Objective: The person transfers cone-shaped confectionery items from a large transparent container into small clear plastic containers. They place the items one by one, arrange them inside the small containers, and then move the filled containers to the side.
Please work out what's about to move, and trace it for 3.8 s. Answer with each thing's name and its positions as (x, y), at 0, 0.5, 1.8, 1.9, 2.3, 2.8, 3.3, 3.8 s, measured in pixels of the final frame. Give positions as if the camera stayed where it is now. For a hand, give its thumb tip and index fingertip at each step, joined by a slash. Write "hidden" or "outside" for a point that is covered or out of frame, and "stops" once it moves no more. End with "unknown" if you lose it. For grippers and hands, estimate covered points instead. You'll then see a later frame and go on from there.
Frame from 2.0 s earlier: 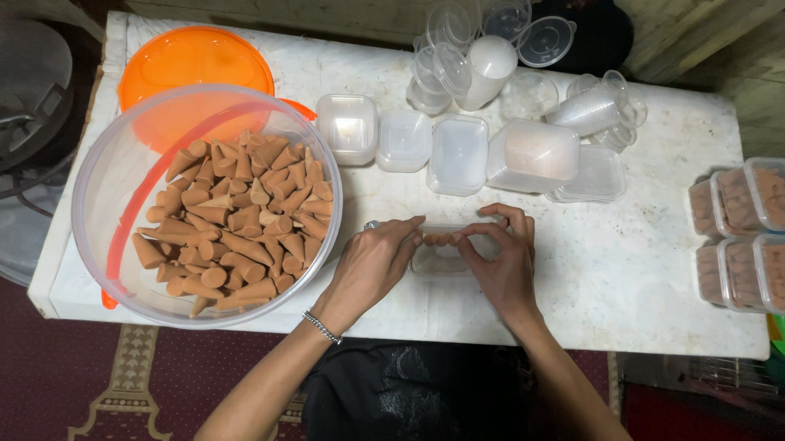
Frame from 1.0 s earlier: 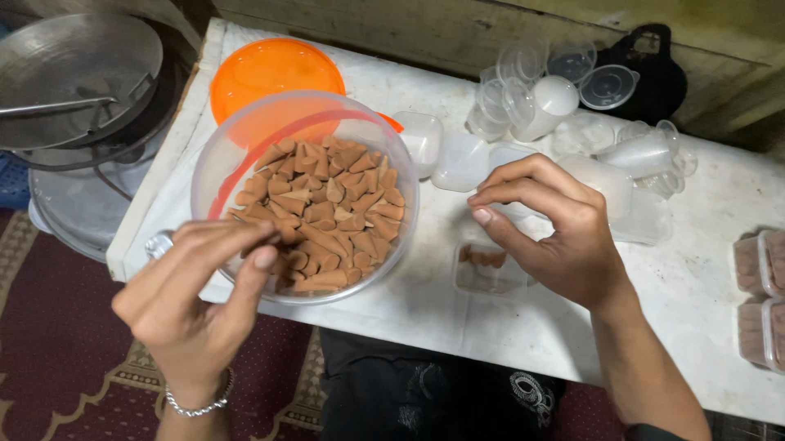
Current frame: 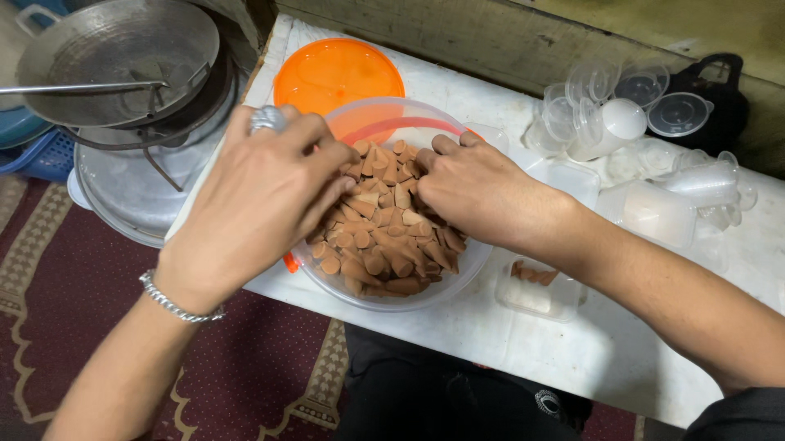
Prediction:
brown cone: hidden hidden (622, 264) (656, 295) hidden hidden hidden hidden
brown cone: hidden (436, 196) (561, 271) (560, 275) hidden hidden hidden hidden
left hand: (349, 182)/(340, 165) (331, 196)/(336, 210) (615, 278)/(594, 266) (630, 301)/(628, 289) (570, 300)/(575, 293) (515, 286)/(521, 286) (514, 287)/(521, 283) (514, 289)/(519, 276)
right hand: (450, 188)/(450, 201) (453, 199)/(470, 200) (572, 277)/(570, 265) (575, 282)/(572, 270) (569, 300)/(563, 286) (546, 293)/(539, 289) (533, 295)/(535, 294) (534, 293)/(532, 287)

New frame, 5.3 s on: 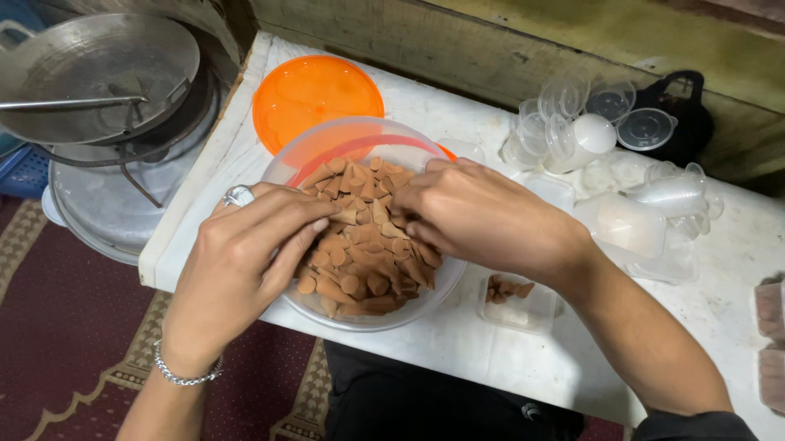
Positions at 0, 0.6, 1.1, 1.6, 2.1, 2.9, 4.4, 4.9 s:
light tan cone: hidden hidden hidden (361, 195) (494, 282) hidden (517, 300) (513, 300)
light tan cone: hidden (391, 226) (420, 245) (478, 255) (569, 291) (533, 305) stops
left hand: (321, 228)/(338, 212) (311, 206)/(324, 222) (340, 212)/(342, 219) (353, 203)/(342, 199) (523, 300)/(503, 285) (526, 306)/(525, 305) (524, 315)/(521, 302) (507, 311)/(503, 300)
right hand: (418, 223)/(421, 233) (420, 225)/(435, 245) (440, 252)/(429, 240) (504, 259)/(504, 250) (607, 303)/(616, 291) (548, 313)/(543, 310) (543, 310)/(538, 307) (547, 312)/(537, 315)

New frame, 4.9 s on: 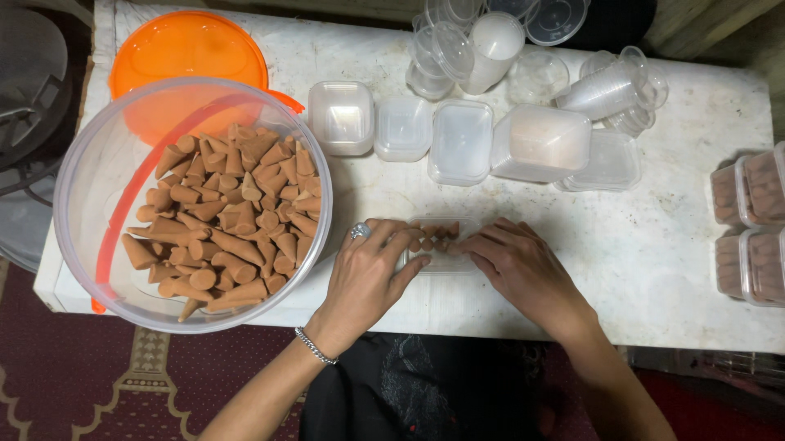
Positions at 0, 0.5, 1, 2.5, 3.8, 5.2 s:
brown cone: hidden hidden hidden hidden (232, 183) (432, 255)
left hand: (423, 260)/(418, 249) (422, 260)/(416, 250) (422, 270)/(421, 251) (140, 145)/(132, 143) (186, 145)/(174, 170) (308, 264)/(286, 236)
right hand: (464, 252)/(456, 256) (465, 244)/(454, 250) (478, 241)/(469, 238) (262, 134)/(264, 151) (236, 196)/(249, 174) (452, 271)/(434, 259)

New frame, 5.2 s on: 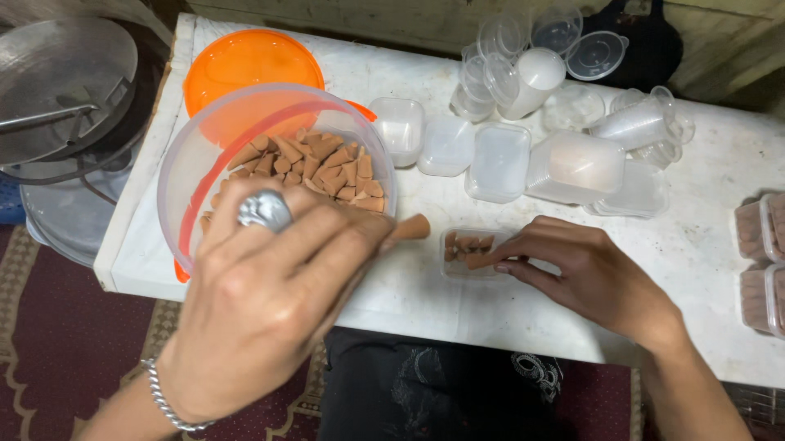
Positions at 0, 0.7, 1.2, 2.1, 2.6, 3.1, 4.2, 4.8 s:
brown cone: (408, 229) hidden hidden (452, 264) hidden hidden (453, 270) (453, 270)
brown cone: (481, 260) (471, 267) (467, 267) (461, 268) stops
left hand: (403, 246)/(387, 220) (422, 279)/(451, 267) (441, 265)/(451, 269) (447, 276)/(448, 268) (446, 280)/(448, 272) (450, 289)/(446, 262) (208, 174)/(202, 141) (197, 143)/(195, 112)
right hand: (499, 275)/(483, 263) (484, 276)/(472, 266) (476, 271)/(476, 280) (491, 268)/(477, 271) (482, 280)/(459, 280) (488, 280)/(465, 268) (285, 134)/(284, 125) (299, 145)/(301, 146)

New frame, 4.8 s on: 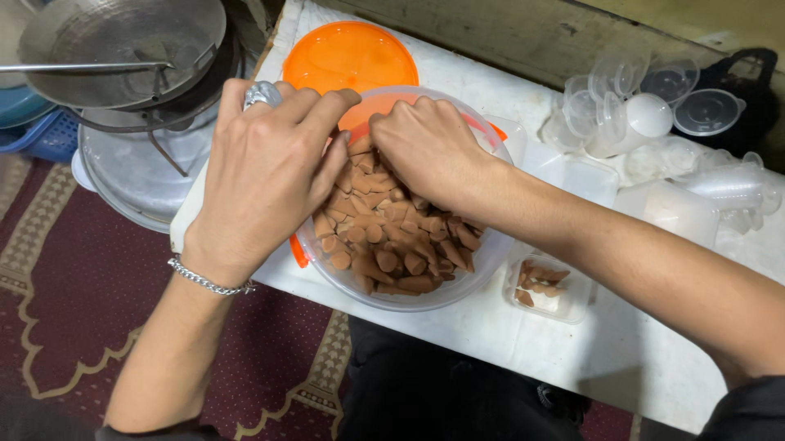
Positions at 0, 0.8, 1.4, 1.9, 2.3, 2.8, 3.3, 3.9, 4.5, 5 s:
brown cone: hidden hidden hidden (578, 315) (603, 352) (556, 303) hidden hidden (538, 304) (538, 304)
brown cone: hidden hidden (590, 240) (604, 298) (577, 308) (555, 304) hidden hidden (548, 308) (548, 308)
left hand: (341, 132)/(349, 101) (352, 148)/(342, 175) (388, 138)/(360, 142) (638, 325)/(616, 311) (621, 366)/(602, 343) (573, 316)/(579, 302) (564, 305)/(566, 304) (556, 306)/(550, 303) (552, 312)/(559, 284) (544, 319)/(536, 253)
right hand: (401, 145)/(402, 146) (449, 154)/(452, 125) (611, 239)/(617, 233) (630, 308)/(618, 294) (599, 319)/(584, 310) (569, 313)/(563, 311) (572, 313)/(564, 312) (571, 312)/(564, 315) (591, 309)/(579, 309) (596, 298)/(586, 274)

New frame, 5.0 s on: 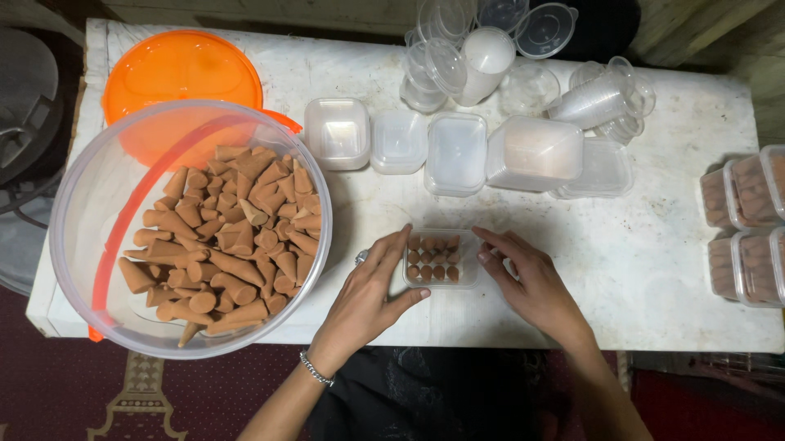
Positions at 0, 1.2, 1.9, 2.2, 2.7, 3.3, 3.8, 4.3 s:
brown cone: hidden hidden hidden (234, 152) (272, 177) (295, 183) (343, 212) (457, 233)
brown cone: hidden hidden hidden hidden hidden (212, 187) (210, 216) (419, 295)
left hand: (430, 293)/(411, 227) (175, 333)/(152, 310) (156, 209)/(142, 163) (202, 184)/(173, 210) (211, 218)/(208, 219) (198, 209)/(225, 191) (219, 232)/(223, 201) (426, 312)/(412, 298)
right hand: (482, 254)/(474, 231) (313, 210)/(304, 178) (293, 165)/(260, 166) (249, 156)/(247, 143) (284, 176)/(277, 173) (304, 183)/(298, 179) (362, 212)/(340, 201) (468, 243)/(470, 235)

